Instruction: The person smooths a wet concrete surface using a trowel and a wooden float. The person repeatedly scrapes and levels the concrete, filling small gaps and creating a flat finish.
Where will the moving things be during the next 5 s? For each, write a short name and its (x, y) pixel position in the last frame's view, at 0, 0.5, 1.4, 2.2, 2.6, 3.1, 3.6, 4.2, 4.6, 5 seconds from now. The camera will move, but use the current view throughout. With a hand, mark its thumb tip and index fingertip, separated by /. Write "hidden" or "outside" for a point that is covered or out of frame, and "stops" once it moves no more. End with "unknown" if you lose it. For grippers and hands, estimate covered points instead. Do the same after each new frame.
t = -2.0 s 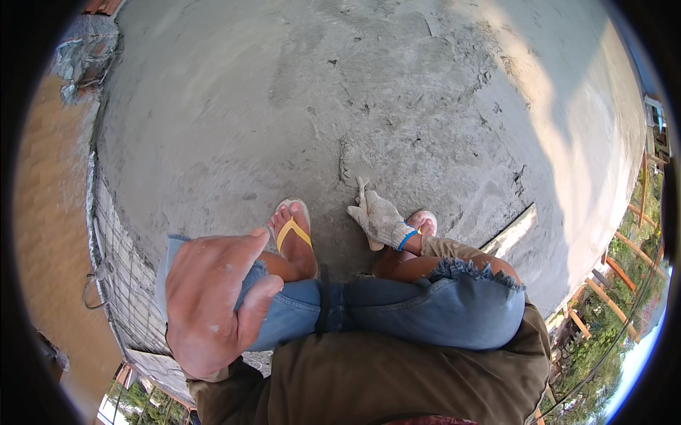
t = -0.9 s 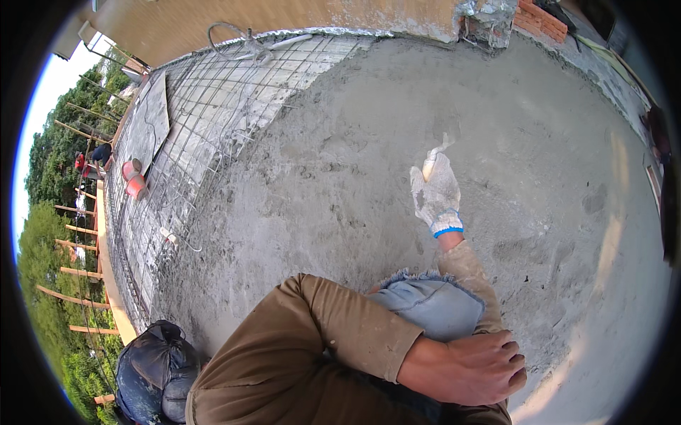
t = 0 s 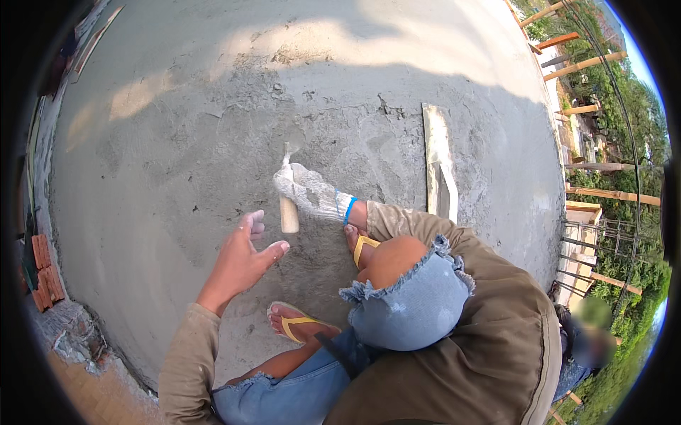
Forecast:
pointed trowel with wooden handle: (288, 155) (227, 183) (176, 227) (191, 229) (281, 174) (448, 130) (453, 130) (445, 127) (430, 119) (425, 121)
long wooden float: (439, 170) (445, 175) (304, 143) (471, 162) (464, 148) (458, 149) stops
left hand: (277, 246)/(261, 218) (242, 245)/(234, 233) (212, 301)/(198, 283) (219, 290)/(210, 277) (284, 231)/(273, 227) (327, 226)/(320, 202) (241, 282)/(234, 270) (249, 278)/(242, 265) (250, 279)/(244, 265) (254, 277)/(247, 263)
right hand: (276, 181)/(283, 180) (434, 192)/(463, 173) (300, 160)/(302, 148) (470, 177)/(493, 165) (441, 160)/(462, 142) (432, 148)/(442, 145) (445, 150)/(453, 147) (439, 149)/(447, 144) (429, 141)/(434, 134) (428, 144)/(439, 139)

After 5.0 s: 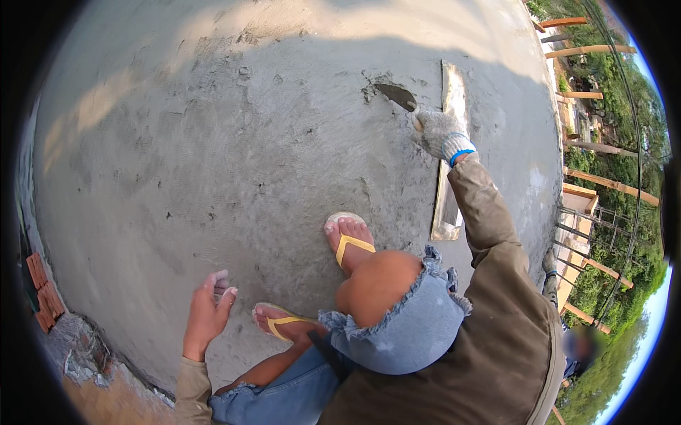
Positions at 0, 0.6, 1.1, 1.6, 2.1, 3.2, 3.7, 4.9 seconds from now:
pointed trowel with wooden handle: (410, 106) (400, 111) (399, 126) (364, 139) (291, 175) (220, 176) (201, 211) (88, 288)
long wooden float: (452, 149) (452, 149) (452, 149) (452, 149) (452, 149) (452, 149) (453, 152) (210, 162)
left hand: (233, 291)/(224, 276) (233, 292)/(224, 276) (237, 292)/(228, 276) (244, 290)/(235, 274) (276, 289)/(266, 271) (259, 250)/(229, 235) (229, 272)/(226, 259) (148, 351)/(140, 327)
right hand: (413, 132)/(426, 126) (416, 140)/(422, 129) (404, 149)/(408, 148) (371, 153)/(383, 166) (304, 180)/(308, 187) (222, 199)/(220, 185) (450, 166)/(483, 153) (245, 160)/(238, 146)

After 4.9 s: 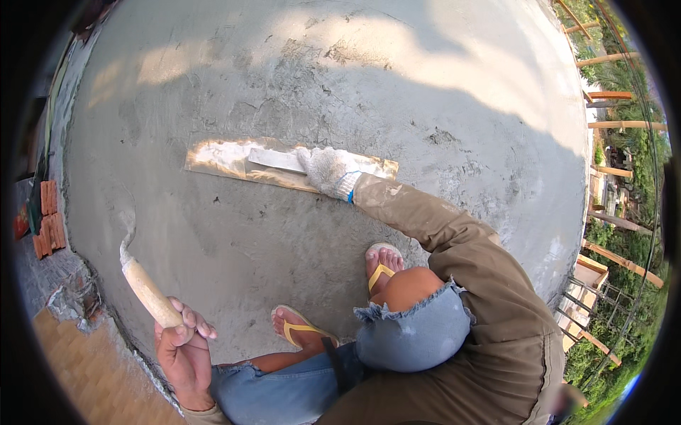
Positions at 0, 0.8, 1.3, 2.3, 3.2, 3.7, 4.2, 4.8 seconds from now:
pointed trowel with wooden handle: (126, 248) (149, 247) (136, 223) (166, 242) (132, 228) (119, 267) (102, 274) (127, 365)
long wooden float: (289, 166) (494, 148) (364, 56) (466, 113) (428, 45) (236, 63) (267, 193) (171, 152)
left hand: (180, 327)/(174, 301) (187, 312)/(184, 294) (174, 294)/(170, 270) (190, 306)/(189, 289) (168, 296)/(164, 276) (159, 318)/(156, 301) (152, 333)/(147, 308) (185, 408)/(177, 391)
right hand: (311, 171)/(307, 155) (492, 153)/(511, 160) (361, 65)/(379, 54) (461, 131)/(480, 127) (429, 47)/(449, 46) (262, 68)/(260, 46) (312, 178)/(292, 161) (190, 142)/(173, 135)

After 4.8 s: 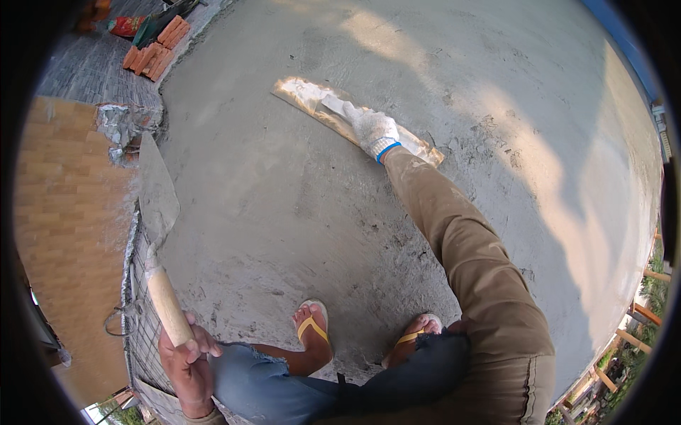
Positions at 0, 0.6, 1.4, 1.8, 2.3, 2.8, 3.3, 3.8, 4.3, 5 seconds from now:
pointed trowel with wooden handle: (153, 253) (120, 356) (134, 354) (134, 357) (143, 346) (149, 358) (148, 369) (137, 340) (134, 328) (131, 286)
long wooden float: (353, 120) (465, 100) (350, 156) (390, 126) (394, 159) (450, 94) (327, 77) (298, 185) (418, 160) (562, 271)
left hand: (188, 339)/(188, 314) (184, 390)/(191, 382) (190, 391)/(193, 380) (196, 393)/(197, 380) (199, 384)/(195, 371) (205, 405)/(203, 395) (203, 392)/(201, 388) (192, 383)/(193, 374) (177, 371)/(174, 354) (169, 333)/(179, 330)
right hand: (358, 121)/(348, 102) (462, 107)/(480, 85) (367, 163)/(359, 135) (396, 136)/(407, 103) (419, 180)/(422, 146) (444, 95)/(469, 82) (317, 76)/(329, 55) (315, 183)/(297, 163) (438, 175)/(440, 146) (558, 273)/(574, 279)

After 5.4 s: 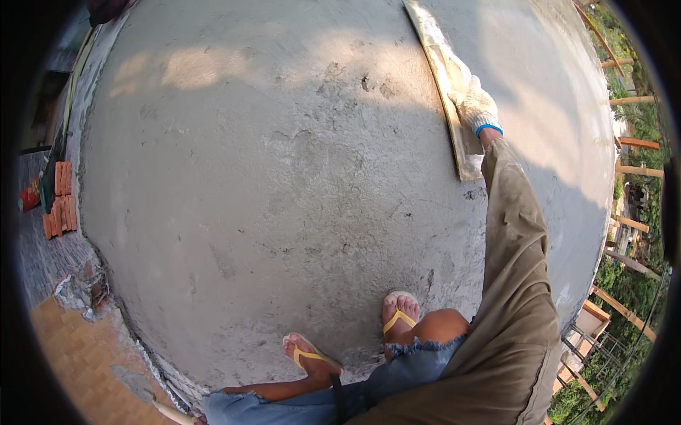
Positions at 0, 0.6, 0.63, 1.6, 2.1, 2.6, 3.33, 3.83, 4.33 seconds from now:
pointed trowel with wooden handle: (152, 401) (129, 340) (133, 330) (349, 88) (349, 78) (349, 90) (354, 98) (362, 108) (374, 111)
long wooden float: (451, 90) (349, 197) (360, 199) (475, 206) stops
left hand: (198, 419)/(207, 418) (174, 383)/(172, 376) (175, 377)/(172, 370) (335, 115)/(318, 109) (340, 99)/(314, 91) (338, 92)/(314, 103) (342, 105)/(322, 117) (348, 116)/(337, 129) (357, 128)/(355, 138)
right hand: (453, 94)/(471, 86) (375, 210)/(376, 181) (385, 214)/(387, 184) (482, 242)/(501, 229) stops

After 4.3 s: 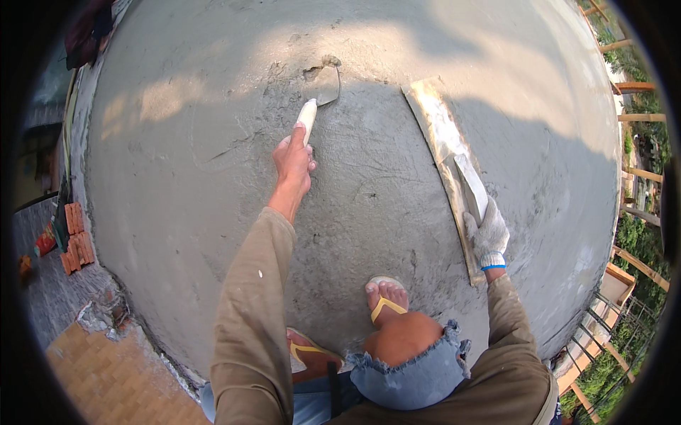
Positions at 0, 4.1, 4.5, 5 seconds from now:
pointed trowel with wooden handle: (314, 101) (201, 341) (176, 188) (253, 115)
left hand: (298, 121)/(304, 131) (213, 363)/(222, 354) (161, 238)/(180, 232) (242, 154)/(232, 151)

